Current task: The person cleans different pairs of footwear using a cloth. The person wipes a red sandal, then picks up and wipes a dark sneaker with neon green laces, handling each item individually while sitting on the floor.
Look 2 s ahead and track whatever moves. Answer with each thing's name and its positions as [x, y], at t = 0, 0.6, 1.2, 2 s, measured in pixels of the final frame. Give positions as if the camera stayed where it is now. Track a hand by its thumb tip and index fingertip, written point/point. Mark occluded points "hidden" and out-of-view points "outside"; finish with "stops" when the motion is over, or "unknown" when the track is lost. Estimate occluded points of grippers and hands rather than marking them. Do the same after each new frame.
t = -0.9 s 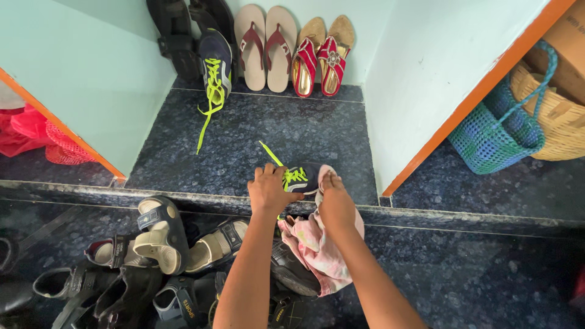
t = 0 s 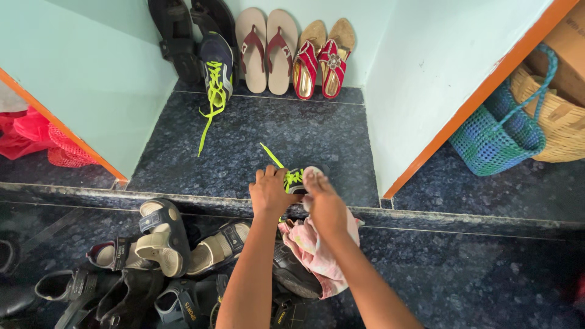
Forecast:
right hand: [308, 197]/[310, 173] [312, 194]/[312, 170] [327, 189]/[324, 172] [324, 189]/[317, 173]

